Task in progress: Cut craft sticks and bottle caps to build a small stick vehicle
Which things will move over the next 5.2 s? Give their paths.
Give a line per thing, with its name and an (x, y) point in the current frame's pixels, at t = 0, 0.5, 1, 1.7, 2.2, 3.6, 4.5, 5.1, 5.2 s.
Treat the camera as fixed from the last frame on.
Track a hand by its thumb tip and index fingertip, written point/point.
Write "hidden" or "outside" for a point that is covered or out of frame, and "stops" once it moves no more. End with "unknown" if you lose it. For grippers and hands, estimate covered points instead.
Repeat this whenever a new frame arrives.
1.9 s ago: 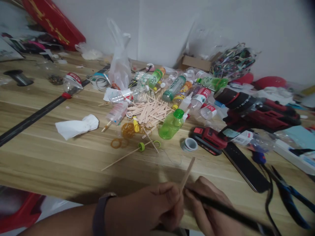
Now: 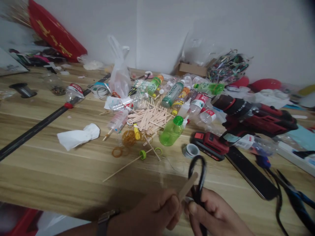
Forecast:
wooden craft stick: (183, 193) (180, 192) (186, 192) (173, 171) (175, 174) (176, 181) (177, 184) (175, 184) (173, 182)
black scissors: (198, 193) (195, 196) (220, 213) (208, 192) (201, 190) (197, 190) (192, 199) (194, 195) (187, 196)
left hand: (184, 196)/(173, 223) (181, 190)/(168, 209) (186, 186)/(181, 219) (171, 174)/(173, 179) (168, 180)/(168, 191) (172, 188)/(173, 201) (166, 195)/(175, 204) (164, 196)/(173, 205) (161, 194)/(173, 199)
right hand: (185, 205)/(186, 220) (184, 198)/(187, 217) (197, 196)/(190, 198) (187, 194)/(186, 202) (186, 190)/(179, 185) (189, 191)/(185, 205) (178, 192)/(179, 211) (179, 191)/(180, 208) (175, 188)/(173, 207)

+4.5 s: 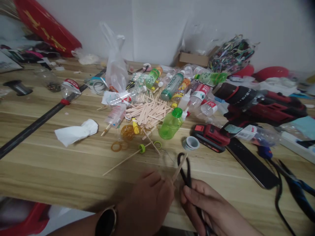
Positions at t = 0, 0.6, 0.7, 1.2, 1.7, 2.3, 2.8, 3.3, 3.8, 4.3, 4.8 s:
wooden craft stick: (175, 176) (173, 176) (172, 175) (174, 163) (166, 146) (169, 148) (174, 149) (176, 151) (178, 150) (177, 159) (177, 163)
black scissors: (191, 190) (193, 186) (186, 187) (193, 173) (186, 164) (190, 159) (200, 166) (203, 171) (205, 162) (207, 172) (205, 183)
left hand: (164, 187)/(174, 195) (162, 188)/(172, 196) (159, 186)/(172, 191) (164, 173)/(170, 187) (162, 148)/(162, 163) (165, 152)/(164, 166) (168, 157)/(170, 168) (172, 159)/(175, 165) (175, 150)/(174, 163) (177, 149)/(169, 166) (178, 153)/(176, 181)
right hand: (177, 183)/(178, 202) (178, 182)/(179, 199) (174, 180)/(172, 198) (179, 171)/(180, 189) (177, 154)/(171, 157) (179, 158)/(173, 165) (183, 158)/(176, 164) (186, 163)/(178, 162) (183, 162)/(180, 170) (181, 170)/(174, 176) (185, 170)/(173, 166)

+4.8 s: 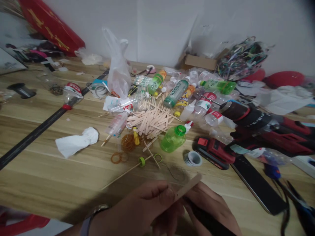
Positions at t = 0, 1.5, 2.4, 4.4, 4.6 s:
wooden craft stick: (178, 195) (185, 174) (192, 174) hidden hidden
black scissors: (207, 220) (200, 178) (219, 186) (178, 178) (178, 178)
left hand: (180, 186)/(176, 213) (182, 175)/(176, 190) (186, 177)/(182, 196) (176, 168)/(178, 176) (167, 163)/(171, 179)
right hand: (186, 199)/(174, 192) (186, 179)/(185, 189) (194, 177)/(190, 183) unknown

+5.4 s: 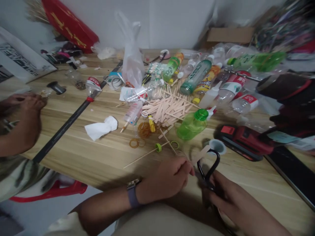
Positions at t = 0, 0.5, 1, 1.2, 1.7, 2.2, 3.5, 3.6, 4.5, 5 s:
wooden craft stick: (195, 159) (190, 163) (191, 164) (191, 165) (190, 166) (195, 174) (203, 164) (202, 169) (219, 172) (219, 170)
black scissors: (209, 182) (238, 189) (218, 188) (216, 187) (218, 189) (232, 202) (228, 180) (227, 184) (235, 186) (273, 219)
left hand: (190, 164)/(192, 177) (182, 167)/(182, 177) (184, 168)/(189, 173) (186, 169)/(189, 178) (182, 164)/(187, 182) (197, 177)/(189, 190) (202, 167)/(190, 183) (200, 171)/(188, 181) (212, 174)/(198, 183) (223, 171)/(212, 196)
right hand: (206, 187)/(208, 190) (215, 186)/(209, 178) (212, 187)/(199, 177) (210, 186)/(198, 176) (211, 188)/(200, 179) (212, 187)/(205, 182) (220, 162)/(216, 169) (217, 163)/(213, 172) (224, 162)/(217, 173) (238, 180)/(236, 193)

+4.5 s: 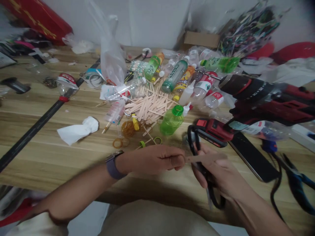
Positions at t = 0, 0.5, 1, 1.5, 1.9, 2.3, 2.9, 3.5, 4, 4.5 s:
wooden craft stick: (191, 159) (190, 158) (200, 165) (200, 156) (168, 132) (178, 158) (176, 158) (176, 150) (180, 144) (180, 148)
black scissors: (203, 169) (228, 189) (212, 178) (240, 169) (212, 168) (213, 175) (206, 174) (195, 165) (198, 160) (197, 174)
left hand: (186, 162)/(174, 172) (193, 158)/(186, 181) (191, 163)/(182, 178) (203, 159)/(190, 182) (175, 140)/(175, 160) (176, 165)/(182, 169) (172, 167)/(179, 168) (166, 158)/(171, 165) (170, 155)/(175, 147) (171, 160)/(176, 168)
right hand: (195, 150)/(191, 160) (206, 164)/(205, 175) (201, 153)/(196, 166) (205, 160)/(212, 167) (216, 154)/(212, 163) (193, 176)/(194, 170) (191, 173)/(190, 172) (194, 161)/(187, 165) (189, 151)/(193, 154) (203, 165)/(189, 162)

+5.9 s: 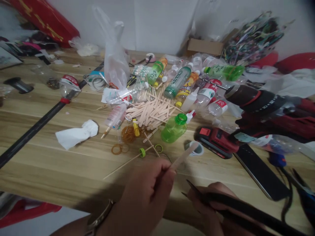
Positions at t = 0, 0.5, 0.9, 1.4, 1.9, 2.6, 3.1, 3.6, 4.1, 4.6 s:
wooden craft stick: (175, 165) (171, 169) (175, 161) (174, 160) (173, 161) (176, 165) (177, 165) (180, 162) (163, 139) (174, 160)
black scissors: (221, 205) (204, 189) (194, 174) (196, 177) (188, 188) (193, 195) (196, 190) (198, 179) (190, 201) (203, 180)
left hand: (170, 170)/(169, 186) (167, 172)/(172, 180) (165, 175)/(171, 166) (163, 173)/(171, 168) (161, 176)/(169, 178) (161, 175)/(169, 179) (162, 173)/(169, 175) (165, 172)/(170, 172) (158, 148)/(163, 155) (168, 167)/(178, 161)
right hand: (197, 194)/(195, 204) (188, 182)/(187, 185) (187, 174)/(188, 177) (188, 174)/(185, 181) (193, 178)/(180, 179) (189, 181)/(183, 188) (193, 181)/(185, 187) (191, 175)/(186, 183) (193, 184)/(181, 184) (192, 174)/(196, 176)

